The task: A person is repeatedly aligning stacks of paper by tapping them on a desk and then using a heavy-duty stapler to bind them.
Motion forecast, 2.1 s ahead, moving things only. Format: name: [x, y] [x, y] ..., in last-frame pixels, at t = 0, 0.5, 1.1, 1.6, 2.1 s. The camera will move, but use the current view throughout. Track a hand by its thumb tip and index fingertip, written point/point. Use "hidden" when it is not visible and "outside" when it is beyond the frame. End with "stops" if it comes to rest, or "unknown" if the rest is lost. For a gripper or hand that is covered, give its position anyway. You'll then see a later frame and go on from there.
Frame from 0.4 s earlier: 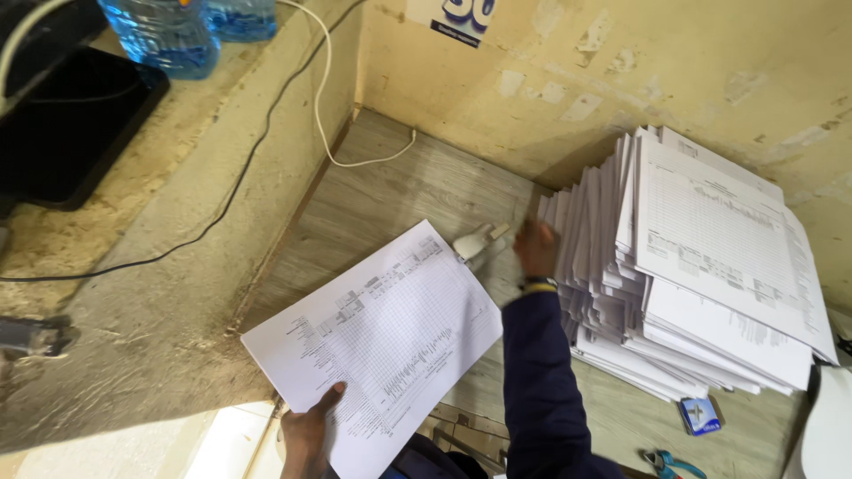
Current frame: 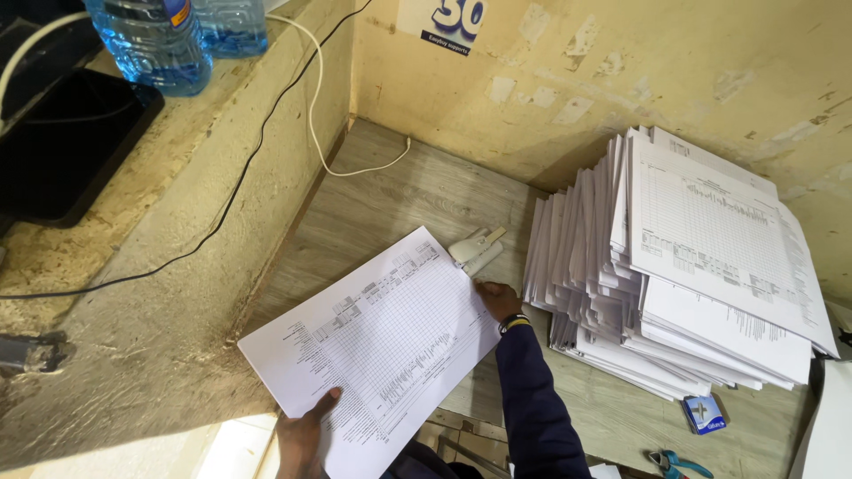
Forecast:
left hand: [340, 387]/[320, 391] [337, 382]/[305, 371] [340, 384]/[321, 388] stops
right hand: [475, 279]/[477, 288] [465, 274]/[467, 287] [465, 276]/[486, 297] [500, 256]/[508, 278] [441, 250]/[424, 259]

